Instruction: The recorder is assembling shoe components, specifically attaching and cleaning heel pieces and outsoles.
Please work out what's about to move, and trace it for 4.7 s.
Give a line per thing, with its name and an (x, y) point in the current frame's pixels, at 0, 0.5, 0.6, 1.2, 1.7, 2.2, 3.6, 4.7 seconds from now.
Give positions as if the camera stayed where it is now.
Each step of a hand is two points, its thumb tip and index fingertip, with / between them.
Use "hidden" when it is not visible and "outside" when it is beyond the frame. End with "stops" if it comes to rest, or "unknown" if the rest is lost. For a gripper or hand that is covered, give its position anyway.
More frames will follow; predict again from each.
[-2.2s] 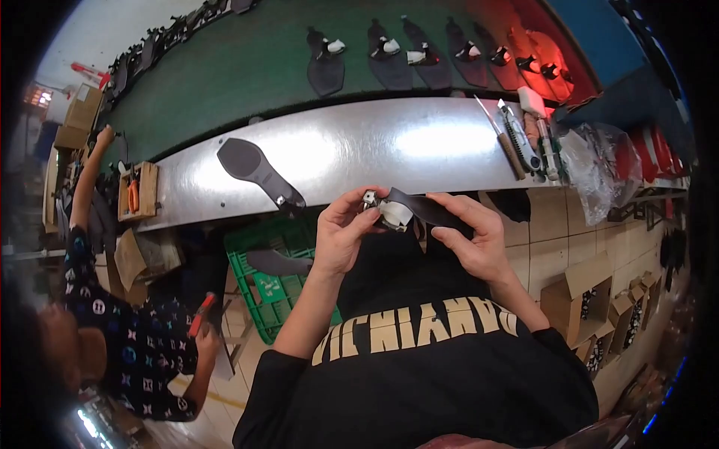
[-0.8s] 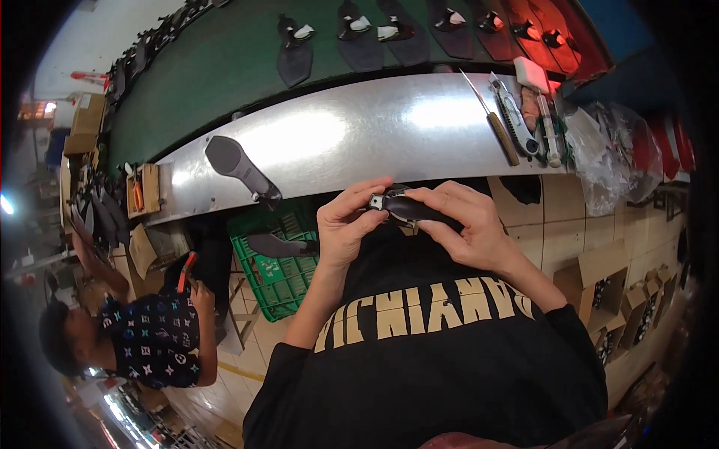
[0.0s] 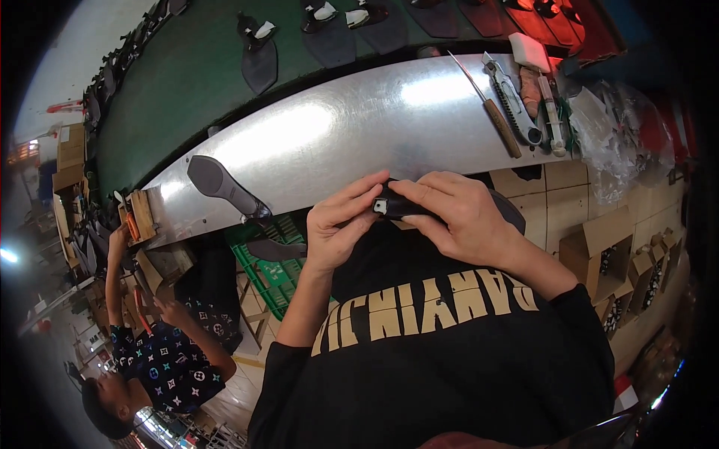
black shoe outsole: (438, 205) (439, 203) (440, 203) (429, 202) (426, 195) (440, 201) (349, 120) (325, 121)
glossy black shoe heel: (389, 205) (389, 190) (388, 190) (386, 191) (379, 196) (378, 207) (327, 197) (315, 204)
wooden-handled awl: (492, 110) (492, 110) (492, 110) (492, 110) (492, 110) (492, 110) (457, 101) (333, 217)
left hand: (373, 216)/(380, 187) (372, 199)/(381, 165) (377, 201)/(381, 165) (376, 197)/(378, 167) (355, 181)/(359, 149) (363, 188)/(382, 182) (308, 184)/(319, 164) (286, 182)/(302, 182)
right hand: (417, 216)/(398, 184) (417, 204)/(407, 192) (416, 202)/(406, 190) (405, 218)/(400, 199) (401, 211)/(394, 196) (397, 201)/(408, 194) (469, 108)/(456, 85) (333, 228)/(318, 190)

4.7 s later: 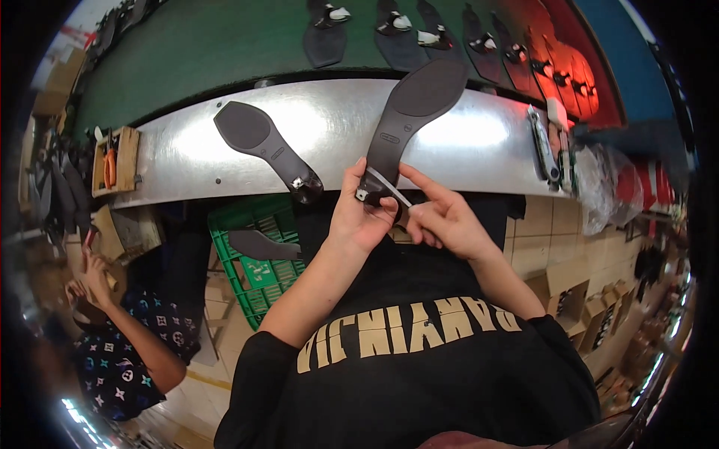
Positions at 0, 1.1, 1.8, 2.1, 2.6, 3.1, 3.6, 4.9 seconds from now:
black shoe outsole: (410, 114) (473, 199) (493, 144) (432, 83) (304, 40) (256, 91) (246, 110) (246, 110)
glossy black shoe heel: (371, 191) (424, 254) (408, 188) (401, 179) (283, 140) (224, 167) (225, 175) (225, 175)
black shoe outsole: (325, 37) (325, 37) (325, 37) (325, 37) (325, 37) (325, 37) (325, 37) (429, 196)
glossy black shoe heel: (331, 17) (331, 17) (331, 17) (331, 17) (331, 17) (331, 17) (312, 7) (436, 171)
wooden-handled awl: (407, 203) (478, 259) (455, 195) (456, 175) (477, 156) (516, 124) (533, 127) (537, 141)
left hand: (358, 157)/(373, 163) (389, 233)/(434, 230) (369, 140)/(420, 167) (377, 123)/(413, 141) (249, 115)/(278, 107) (254, 77)/(227, 68) (314, 9)/(299, 4) (432, 173)/(429, 148)
right hand: (415, 211)/(400, 173) (479, 266)/(454, 242) (463, 202)/(460, 201) (458, 188)/(460, 186) (476, 158)/(468, 156) (520, 140)/(519, 123) (532, 141)/(533, 120) (486, 201)/(481, 167)

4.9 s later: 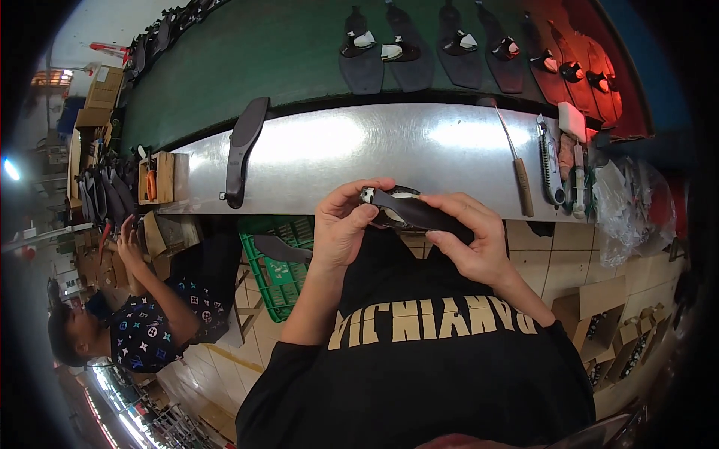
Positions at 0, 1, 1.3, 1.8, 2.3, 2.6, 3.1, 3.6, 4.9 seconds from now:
black shoe outsole: (425, 214) (434, 208) (424, 217) (426, 217) (436, 225) (448, 229) (451, 231) (464, 229) (464, 227)
glossy black shoe heel: (382, 205) (375, 199) (382, 207) (382, 209) (387, 216) (392, 219) (400, 215) (401, 212) (399, 232)
left hand: (373, 209)/(376, 182) (359, 202)/(360, 178) (375, 211)/(378, 185) (378, 214)/(381, 186) (379, 223)/(383, 194) (377, 230)/(389, 200) (384, 225)/(401, 196) (387, 224)/(399, 190) (392, 211)/(409, 208)
right hand: (436, 236)/(427, 201) (443, 227)/(433, 194) (434, 234)/(424, 201) (435, 235)/(423, 201) (429, 237)/(418, 203) (429, 240)/(421, 208) (430, 235)/(420, 203) (428, 235)/(417, 222) (420, 230)/(431, 224)

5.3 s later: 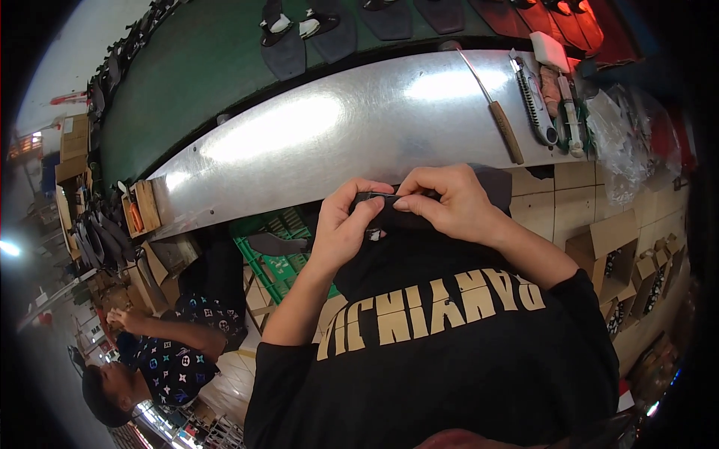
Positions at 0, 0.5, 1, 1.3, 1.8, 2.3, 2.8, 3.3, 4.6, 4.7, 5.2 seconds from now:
black shoe outsole: (444, 200) (369, 121) (389, 121) (394, 120) (406, 114) (244, 126) (223, 139) (186, 179) (186, 179) (186, 179) hidden
glossy black shoe heel: (379, 221) (334, 199) (359, 211) (358, 203) (335, 203) (335, 200) (267, 196) (209, 217) hidden hidden hidden
black shoe outsole: (282, 48) (282, 48) (282, 48) (282, 48) (282, 48) (282, 48) (282, 48) (282, 48) (402, 194) stops
glossy black shoe heel: (275, 28) (275, 28) (275, 28) (275, 28) (275, 28) (275, 28) (275, 28) (275, 28) (342, 206) (338, 209) (349, 192)
wooden-handled awl: (494, 107) (486, 93) (389, 207) (398, 188) (395, 196) (378, 192) (392, 181) (486, 93) (499, 107) stops
left hand: (378, 200)/(385, 191) (324, 190)/(330, 170) (346, 173)/(360, 173) (333, 167)/(356, 170) (273, 185)/(337, 181) (297, 164)/(327, 175) (222, 194)/(247, 176) (229, 80)/(202, 82) (343, 203)/(336, 173) (340, 205)/(335, 177) (323, 188)/(332, 176)
right hand: (403, 206)/(408, 196) (493, 109)/(491, 88) (401, 214)/(386, 179) (412, 194)/(390, 174) (406, 202)/(397, 201) (399, 195)/(393, 191) (398, 187)/(394, 180) (501, 113)/(492, 88) (408, 219)/(403, 174) (407, 224)/(394, 179) (410, 221)/(395, 186)

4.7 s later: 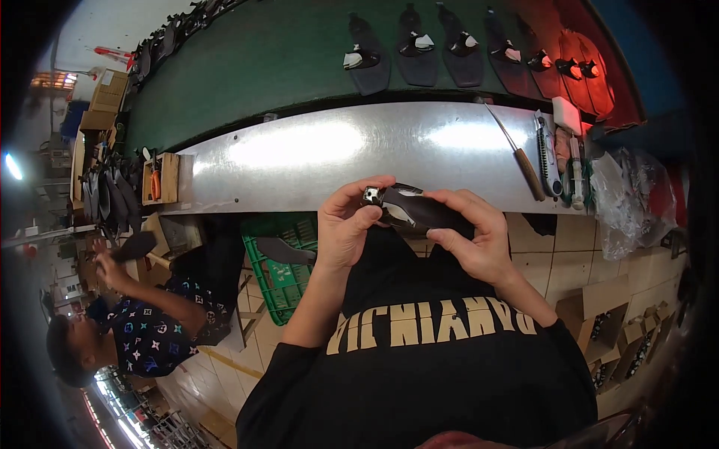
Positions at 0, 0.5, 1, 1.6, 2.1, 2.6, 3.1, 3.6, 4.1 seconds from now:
black shoe outsole: (429, 213) (424, 216) (426, 218) (425, 220) (424, 220) (427, 221) (434, 230) (448, 243) (443, 237)
glossy black shoe heel: (383, 205) (390, 197) (390, 209) (391, 210) (391, 210) (394, 211) (400, 218) (404, 230) (405, 215)
left hand: (377, 209)/(378, 184) (363, 193)/(373, 185) (382, 215)/(384, 187) (384, 217)/(385, 188) (384, 217)/(385, 188) (388, 220)/(389, 189) (394, 228)/(396, 199) (387, 241)/(399, 213) (389, 223)/(402, 193)
right hand: (432, 235)/(429, 194) (434, 235)/(428, 201) (437, 235)/(430, 202) (437, 235)/(429, 203) (439, 235)/(430, 202) (441, 236)/(431, 204) (436, 235)/(429, 207) (429, 246)/(423, 214) (428, 234)/(426, 223)

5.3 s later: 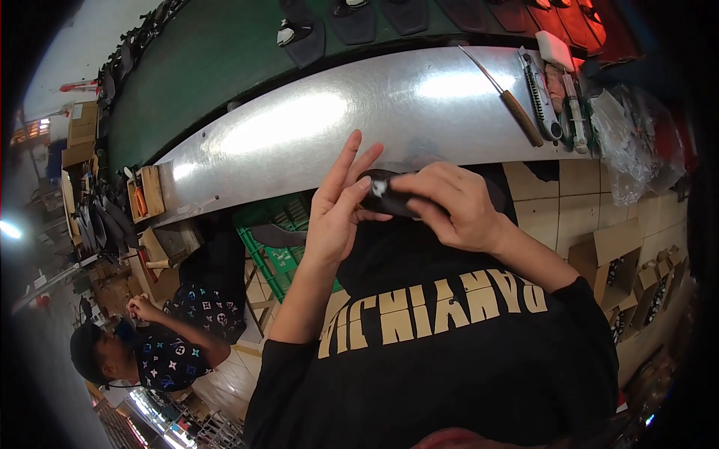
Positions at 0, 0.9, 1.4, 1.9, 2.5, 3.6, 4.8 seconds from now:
black shoe outsole: (433, 194) (432, 205) (372, 109) (408, 92) (425, 120) (222, 141) (222, 141)
glossy black shoe heel: (382, 190) (383, 216) (338, 181) (365, 186) (345, 191) (227, 200) hidden
black shoe outsole: (303, 37) (303, 37) (303, 37) (303, 37) (303, 37) (303, 37) (445, 126)
glossy black shoe heel: (292, 35) (292, 35) (292, 35) (292, 35) (292, 35) (292, 35) (340, 144)
wooden-handled awl: (504, 97) (504, 97) (499, 94) (402, 183) (401, 187) (473, 87) (501, 87)
left hand: (362, 183)/(369, 144) (384, 195)/(390, 191) (323, 170)/(336, 154) (352, 160)/(368, 158) (286, 173)/(344, 170) (195, 193)/(186, 194) (335, 146)/(336, 115)
right hand: (412, 215)/(406, 196) (410, 202)/(416, 201) (503, 105)/(500, 86) (409, 194)/(393, 159) (408, 192)/(389, 185) (484, 109)/(477, 85) (433, 162)/(456, 126)

